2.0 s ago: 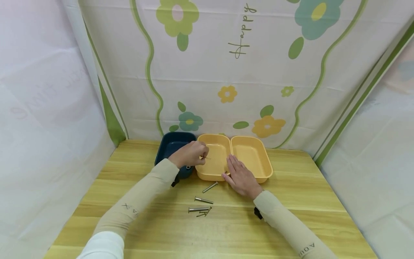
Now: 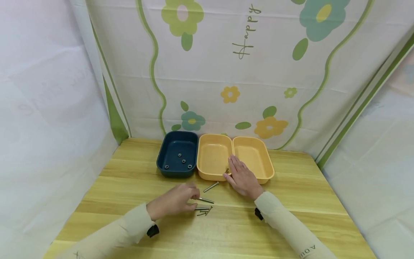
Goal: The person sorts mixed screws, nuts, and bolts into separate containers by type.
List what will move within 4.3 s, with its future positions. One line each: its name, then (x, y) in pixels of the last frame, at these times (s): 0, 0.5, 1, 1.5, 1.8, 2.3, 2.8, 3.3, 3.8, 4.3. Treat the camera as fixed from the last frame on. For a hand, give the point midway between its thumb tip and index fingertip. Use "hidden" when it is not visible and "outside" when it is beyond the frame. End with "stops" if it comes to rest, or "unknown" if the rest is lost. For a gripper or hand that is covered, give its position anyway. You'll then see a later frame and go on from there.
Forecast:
small dark screw: (201, 214) (201, 214) (201, 215) (203, 215) (203, 213) (200, 199) (198, 184) (209, 160) (205, 164) (205, 164)
left hand: (197, 205) (195, 217) (197, 217) (198, 217) (197, 217) (197, 210) (199, 186) (203, 162) (208, 159) (207, 175)

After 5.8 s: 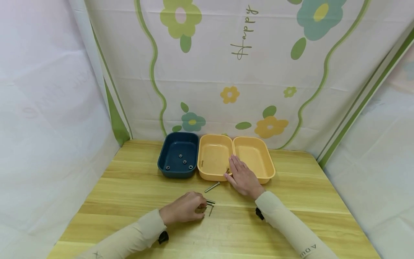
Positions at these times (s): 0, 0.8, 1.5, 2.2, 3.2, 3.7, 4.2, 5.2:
small dark screw: (202, 209) (202, 201) (201, 192) (206, 171) (224, 170) stops
left hand: (203, 216) (203, 215) (202, 198) (208, 175) (211, 166) (209, 186) (208, 204) (214, 216)

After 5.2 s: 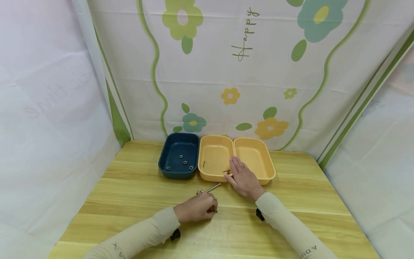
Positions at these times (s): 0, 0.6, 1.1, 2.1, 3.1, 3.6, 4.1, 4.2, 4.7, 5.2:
small dark screw: (213, 212) (211, 208) (209, 186) (215, 163) (204, 161) stops
left hand: (215, 216) (209, 213) (209, 191) (213, 162) (206, 174) (200, 192) (198, 197) (198, 197) (197, 200) (201, 204)

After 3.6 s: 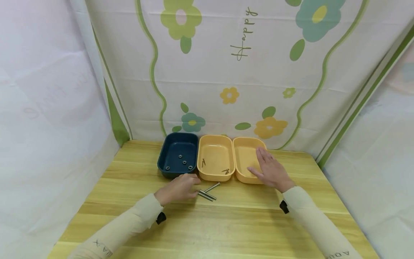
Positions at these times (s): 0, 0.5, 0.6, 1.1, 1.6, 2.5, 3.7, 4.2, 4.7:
long silver bolt: (206, 196) (206, 196) (206, 196) (204, 197) (205, 201) (210, 196) (236, 165) (247, 164) (255, 161)
left hand: (199, 191) (197, 196) (197, 197) (196, 199) (200, 204) (206, 197) (233, 168) (244, 165) (233, 161)
right hand: (254, 160) (263, 165) stops

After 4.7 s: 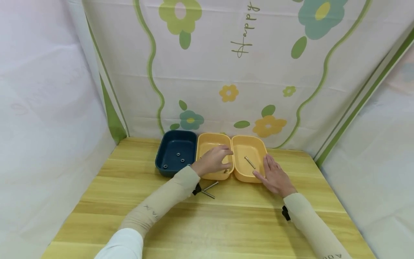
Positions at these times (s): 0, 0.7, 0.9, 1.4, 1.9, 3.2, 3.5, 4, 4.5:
long silver bolt: (208, 194) (208, 194) (208, 194) (206, 193) (204, 199) (215, 185) (222, 180) (231, 168) (241, 165)
left hand: (233, 160) (208, 185) (205, 188) (200, 195) (200, 202) (210, 187) (216, 181) (227, 170) (237, 167)

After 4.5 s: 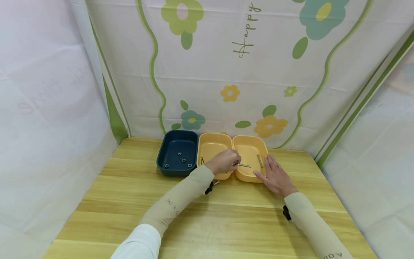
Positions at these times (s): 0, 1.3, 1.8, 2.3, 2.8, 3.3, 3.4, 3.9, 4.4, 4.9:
long silver bolt: (242, 165) (259, 163) stops
long silver bolt: (215, 183) (215, 183) (215, 183) (212, 186) (212, 186) (213, 194) (214, 197) (216, 198) (221, 188) (230, 170)
left hand: (238, 166) (216, 170) (208, 187) (209, 193) (209, 193) (208, 198) (208, 200) (210, 200) (216, 189) (224, 173)

